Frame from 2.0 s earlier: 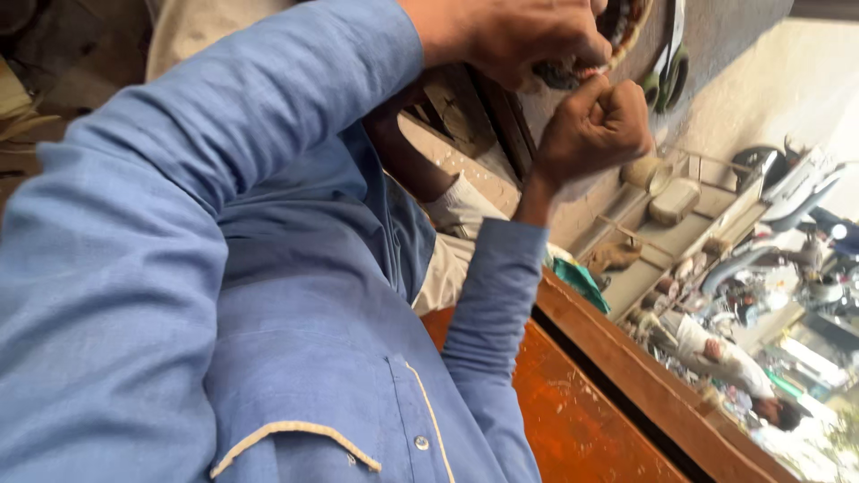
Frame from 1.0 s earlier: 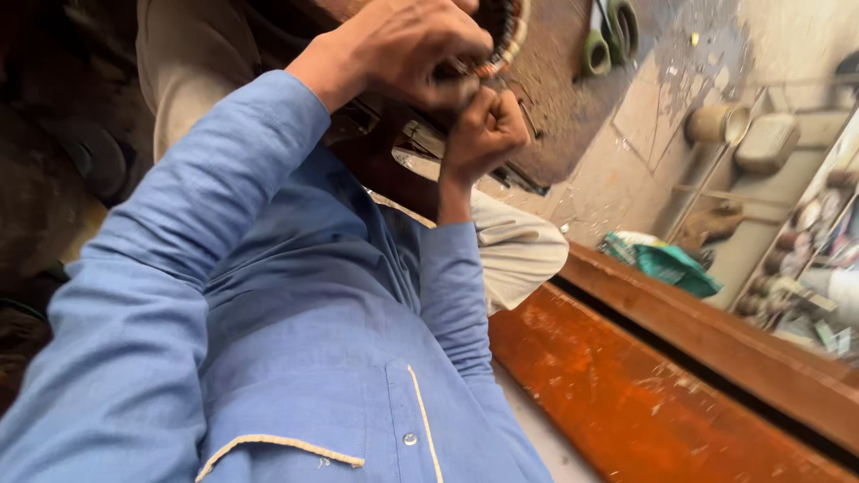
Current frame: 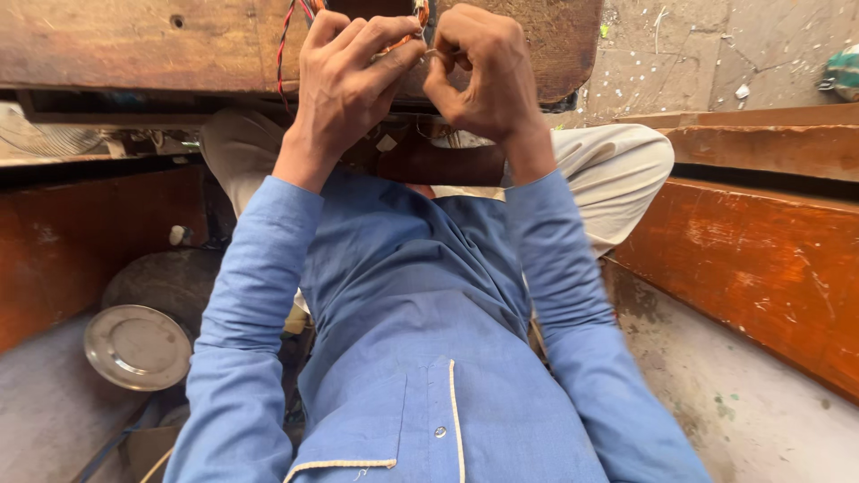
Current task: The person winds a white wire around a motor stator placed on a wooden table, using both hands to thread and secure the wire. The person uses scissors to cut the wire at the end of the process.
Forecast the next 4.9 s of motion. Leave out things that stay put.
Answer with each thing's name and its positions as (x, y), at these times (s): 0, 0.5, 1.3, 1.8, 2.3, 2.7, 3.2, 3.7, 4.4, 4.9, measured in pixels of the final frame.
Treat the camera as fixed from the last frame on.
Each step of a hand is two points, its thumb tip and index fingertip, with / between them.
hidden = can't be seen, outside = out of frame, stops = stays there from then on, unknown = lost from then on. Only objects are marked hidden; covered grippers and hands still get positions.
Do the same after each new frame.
motor stator with copper windings: (369, 11) outside outside outside outside outside outside outside outside outside
thin white wire: (431, 52) (441, 55) (435, 27) (436, 26) (432, 17) (432, 22) (425, 22) (438, 36) (433, 26) (430, 22)
left hand: (404, 61)/(415, 49) (421, 57)/(427, 49) (418, 43)/(420, 30) (408, 49)/(415, 35) (416, 43)/(417, 20) (425, 49)/(418, 25) (418, 17)/(413, 7) (428, 52)/(422, 35) (447, 44)/(439, 37) (445, 28)/(438, 47)
right hand: (433, 61)/(448, 61) (434, 48)/(428, 41) (441, 35)/(429, 15) (445, 37)/(426, 24) (432, 36)/(424, 19) (429, 38)/(427, 21) (428, 33)/(426, 16) (436, 40)/(438, 21) (450, 64)/(465, 51) (453, 55)/(466, 40)

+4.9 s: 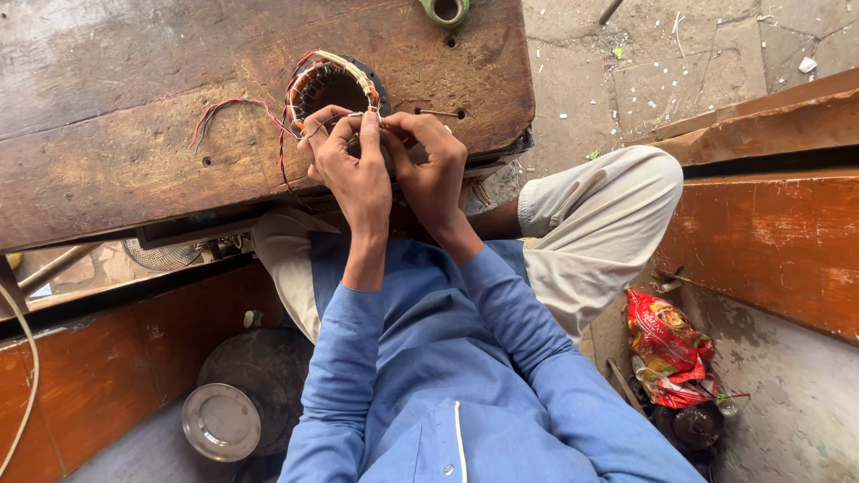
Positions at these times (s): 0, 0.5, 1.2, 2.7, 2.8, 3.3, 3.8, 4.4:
motor stator with copper windings: (337, 98) (335, 95) (335, 97) (346, 112) (346, 110) (351, 110) stops
thin white wire: (360, 115) (357, 115) (357, 116) hidden hidden (385, 112) (394, 102) (388, 94)
left hand: (373, 116)/(376, 129) (375, 118)/(376, 132) (375, 117)/(377, 127) (395, 98)/(389, 92) (395, 92)/(388, 89) (395, 70)/(390, 62) (395, 75)/(391, 66) (390, 72)/(377, 65)
right hand: (385, 133)/(389, 120) (388, 128)/(392, 126) (388, 128)/(392, 121) (378, 130)/(383, 135) (388, 123)/(387, 129) (388, 121)/(398, 110) (404, 108)/(413, 115) (405, 97)/(394, 104)

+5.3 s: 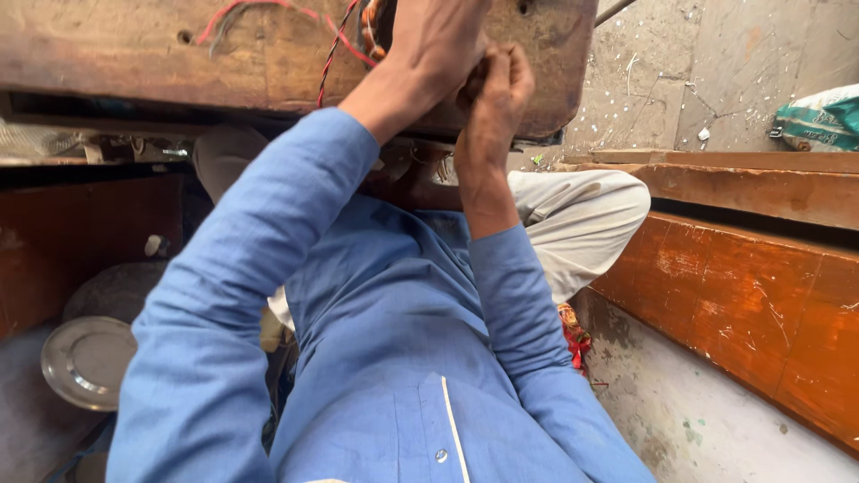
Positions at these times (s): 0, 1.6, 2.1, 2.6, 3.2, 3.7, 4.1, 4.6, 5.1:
motor stator with copper windings: (409, 34) hidden hidden hidden (417, 23) (410, 15) (399, 0) (403, 9) (417, 20)
thin white wire: hidden hidden hidden hidden hidden (453, 61) (447, 46) (452, 41) hidden
right hand: (494, 44)/(485, 59) (515, 54)/(493, 72) (509, 58)/(492, 63) (501, 62)/(487, 70) (467, 66)/(459, 72) (464, 61)/(462, 66) (454, 45)/(457, 50) (455, 51)/(460, 39) (463, 45)/(469, 39)

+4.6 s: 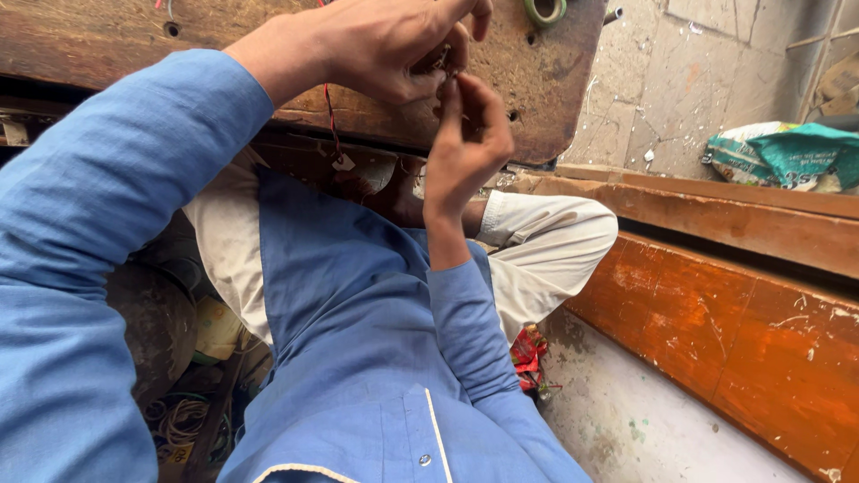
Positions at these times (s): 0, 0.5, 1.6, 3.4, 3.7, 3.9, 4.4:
motor stator with copper windings: (409, 40) (416, 49) (410, 50) hidden (391, 45) outside outside
thin white wire: (451, 75) hidden hidden (448, 93) (449, 97) (457, 90) (363, 98)
left hand: (434, 80)/(475, 28) (452, 70)/(458, 45) (444, 83)/(440, 74) unknown
right hand: (452, 85)/(457, 74) (458, 78)/(463, 73) (462, 77)/(455, 73) (431, 109)/(438, 112) (433, 119)/(441, 123) (437, 127)/(443, 127) (359, 156)/(363, 158)

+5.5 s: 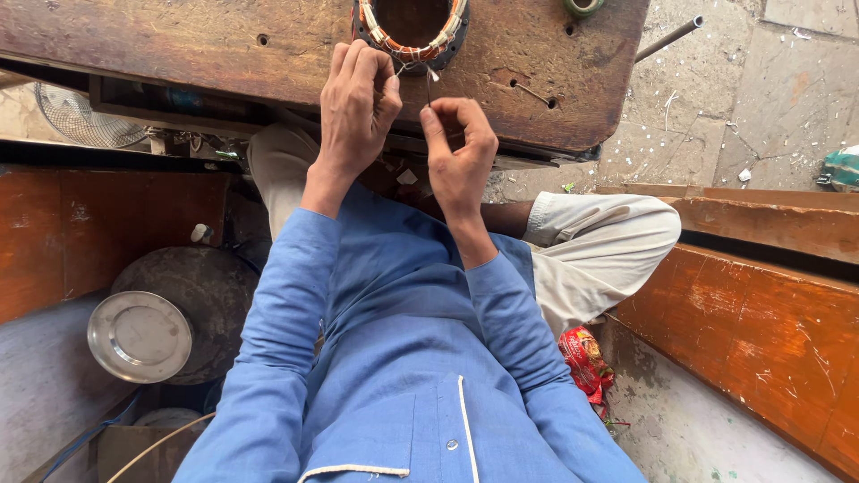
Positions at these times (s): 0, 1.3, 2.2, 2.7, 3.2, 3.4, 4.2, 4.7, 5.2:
green-handled scissors: (582, 3) (582, 3) (582, 3) outside (565, 50) (496, 126) (413, 119) (406, 110) (401, 109)
thin white wire: (427, 70) (388, 85) (362, 55) (365, 46) (354, 41) (364, 45) (357, 49) (363, 45) (358, 42)
left hand: (394, 79)/(385, 76) (364, 46)/(360, 57) (353, 41)/(332, 23) (369, 56)/(359, 29) (347, 42)/(340, 40) (368, 64)/(356, 35) (349, 51)/(341, 54) (360, 59)/(347, 53) (366, 56)/(346, 48)
right hand: (428, 108)/(430, 112) (402, 135)/(407, 138) (439, 79)/(445, 76) outside (573, 106)/(561, 84) (488, 194)/(479, 161) (406, 156)/(414, 150) (394, 134)/(412, 143) (383, 133)/(406, 143)

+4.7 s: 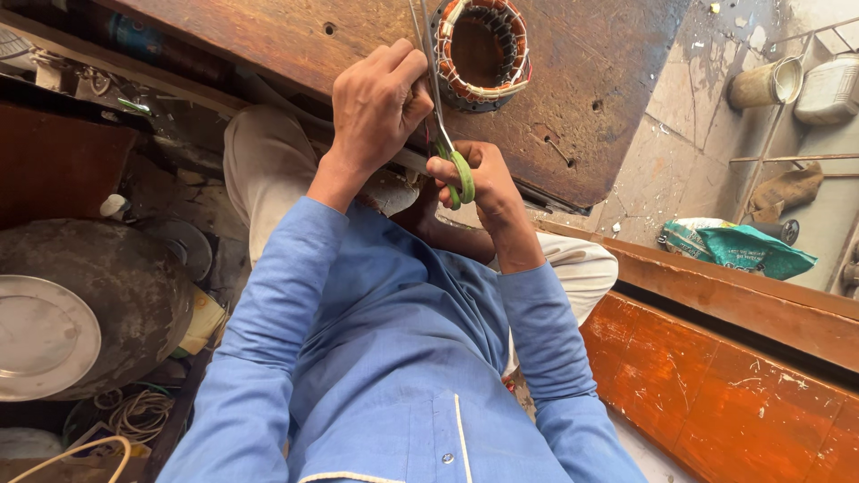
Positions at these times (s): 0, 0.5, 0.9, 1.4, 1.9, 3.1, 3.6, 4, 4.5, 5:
green-handled scissors: (444, 141) (445, 140) (444, 141) (442, 144) (609, 90) (591, 75) stops
thin white wire: (432, 74) (429, 70) (429, 75) (429, 75) (444, 52) hidden hidden hidden hidden hidden
left hand: (424, 84)/(415, 76) (432, 84)/(416, 72) (429, 80)/(415, 77) (422, 85)/(414, 79) (438, 55)/(433, 50) (436, 82)/(430, 52) (434, 48)/(435, 36) outside outside (594, 37)/(606, 3)
right hand: (432, 162)/(439, 172) (426, 160)/(437, 172) (420, 161)/(437, 174) (417, 165)/(430, 173) (580, 133)/(604, 117) (442, 93)/outside (504, 111)/(541, 22) (588, 83)/(552, 43) (522, 87)/(528, 75) (546, 92)/(563, 76)

